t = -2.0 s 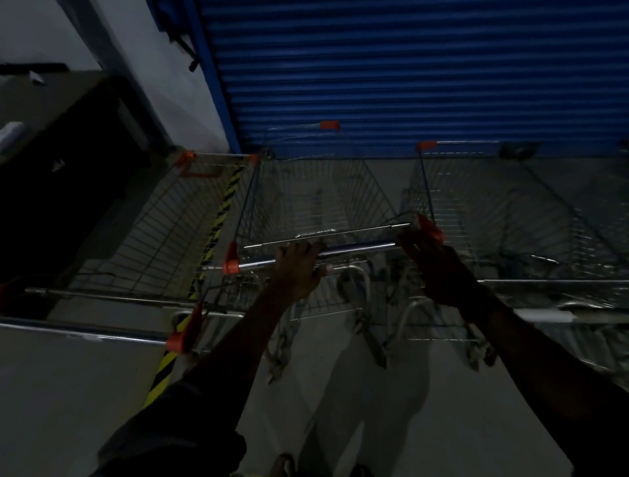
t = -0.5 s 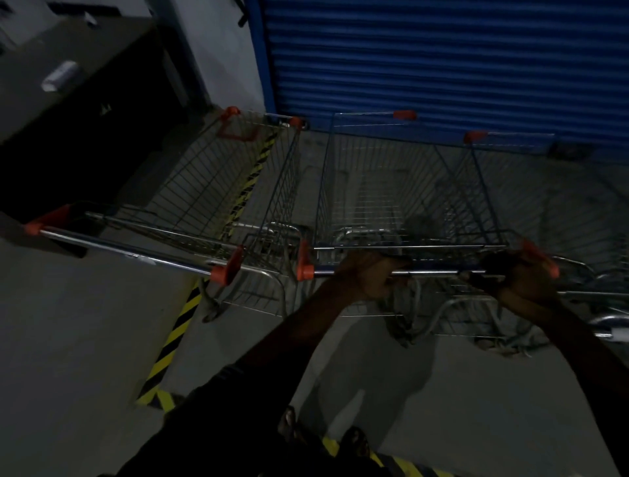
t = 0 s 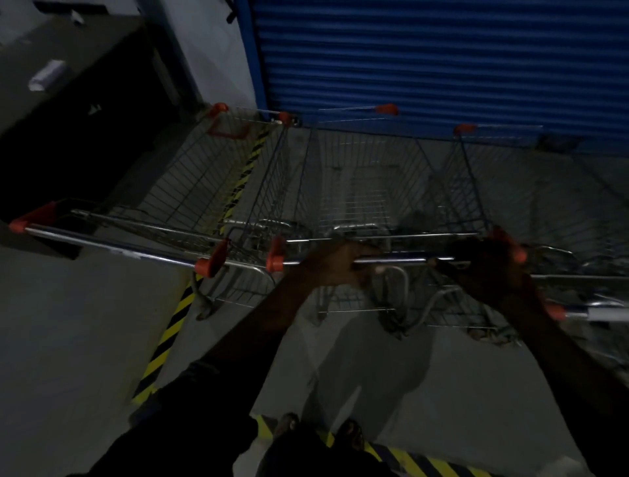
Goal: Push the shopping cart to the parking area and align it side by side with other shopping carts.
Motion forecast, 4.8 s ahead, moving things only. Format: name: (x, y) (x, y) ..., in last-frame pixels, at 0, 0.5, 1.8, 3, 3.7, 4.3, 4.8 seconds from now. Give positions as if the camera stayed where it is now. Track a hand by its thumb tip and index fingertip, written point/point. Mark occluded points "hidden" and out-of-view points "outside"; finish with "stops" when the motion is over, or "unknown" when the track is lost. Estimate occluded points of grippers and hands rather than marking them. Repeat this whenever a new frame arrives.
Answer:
wire shopping cart with plain chrome handle: (369, 197) (370, 208) (340, 203) (341, 197) (360, 202) stops
left hand: (378, 270)/(381, 256) (364, 292)/(364, 281) (326, 283)/(329, 274) (209, 286)/(213, 244) (236, 282)/(239, 241) stops
right hand: (433, 253)/(444, 255) (418, 282)/(439, 282) (376, 277)/(400, 276) (271, 275)/(289, 265) (286, 275)/(304, 263) (293, 272)/(309, 262) (295, 277)/(310, 261)

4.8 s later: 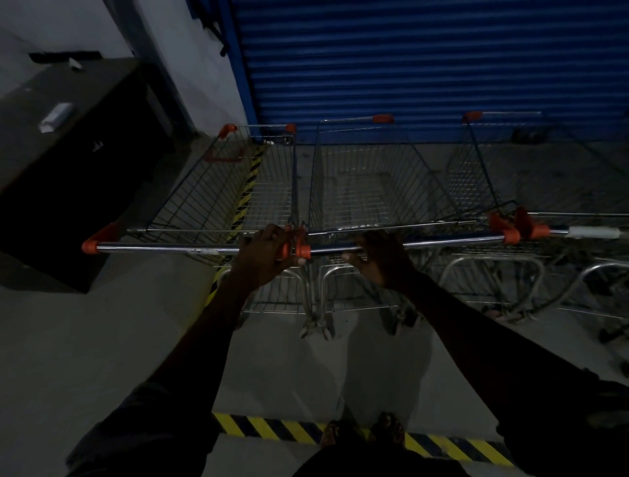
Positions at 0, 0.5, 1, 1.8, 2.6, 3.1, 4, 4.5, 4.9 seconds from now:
wire shopping cart with plain chrome handle: (371, 195) (363, 199) (357, 195) stops
wire shopping cart with white-wrapped handle: (539, 185) (539, 185) (539, 185) (536, 187) (500, 188) (504, 186) (511, 184) (516, 188) (521, 190)
left hand: (303, 259)/(295, 231) (357, 262)/(350, 233) (516, 272)/(512, 251) (541, 243)/(536, 230) (545, 249)/(533, 236) (523, 258)/(534, 234) (509, 257)/(500, 217) stops
right hand: (347, 256)/(354, 242) (390, 267)/(391, 237) (543, 265)/(539, 240) (582, 236)/(579, 231) (572, 242)/(567, 231) (570, 244)/(568, 238) (544, 238)/(542, 238) (544, 243)/(546, 240) (546, 243)/(542, 241)

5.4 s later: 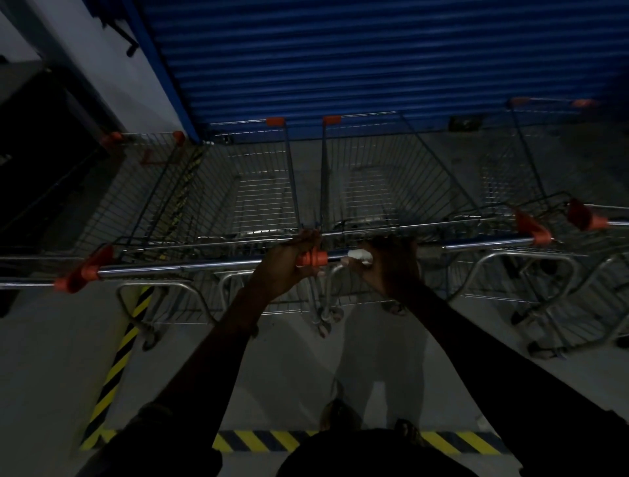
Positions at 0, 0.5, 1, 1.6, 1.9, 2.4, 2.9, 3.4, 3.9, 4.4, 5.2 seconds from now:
wire shopping cart with white-wrapped handle: (388, 192) (387, 195) (375, 190) stops
wire shopping cart with labelled handle: (580, 172) (580, 172) (580, 172) (580, 172) (601, 176) (591, 180) (574, 177) (542, 173) (530, 174) (532, 172) (539, 173)
left hand: (320, 274)/(318, 237) (333, 269)/(325, 240) (417, 286)/(418, 248) (509, 268)/(510, 234) (580, 246)/(590, 215) (624, 251)/(617, 222) (588, 239)/(583, 225) (566, 245)/(577, 226) (557, 253)/(555, 216) (573, 249)/(558, 216) (569, 249)/(559, 218)
right hand: (347, 259)/(359, 254) (352, 267)/(363, 250) (440, 287)/(441, 245) (535, 269)/(525, 233) (617, 250)/(610, 219) outside outside/(616, 223) (625, 227)/(603, 223) (615, 230)/(600, 227) (617, 229)/(597, 225) (616, 232)/(606, 229)

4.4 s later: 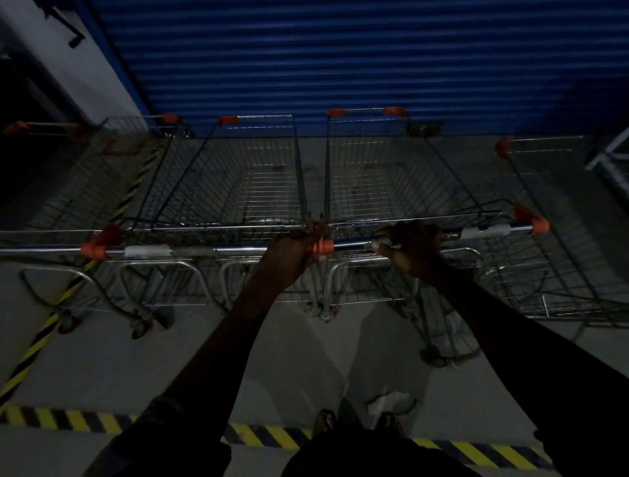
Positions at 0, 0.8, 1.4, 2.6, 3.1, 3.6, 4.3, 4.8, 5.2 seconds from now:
wire shopping cart with one red front corner: (580, 231) (580, 231) (580, 231) (605, 243) (590, 228) (560, 196) (520, 171) (527, 169) (544, 171)
left hand: (325, 258)/(324, 226) (323, 258)/(323, 227) (460, 288)/(467, 255) outside outside outside (611, 246)/(557, 206) (571, 237)/(538, 208) (560, 237)/(533, 220)
right hand: (373, 242)/(377, 236) (375, 244)/(383, 241) (476, 290)/(477, 250) outside outside outside outside/(615, 220) outside/(626, 224) outside

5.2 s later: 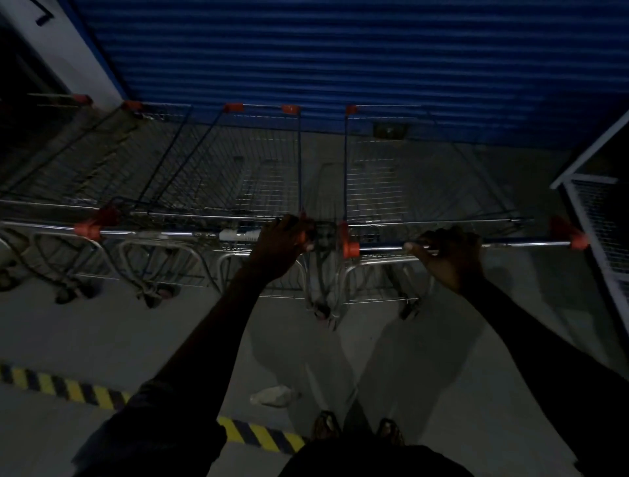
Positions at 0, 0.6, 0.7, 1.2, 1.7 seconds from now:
wire shopping cart with one red front corner: (413, 182) (397, 167) (395, 174) (396, 181) (400, 187)
right hand: (408, 243)/(421, 244) (391, 214)/(397, 224) (383, 221)/(389, 229) (376, 239)/(387, 244) (374, 241)/(384, 245)

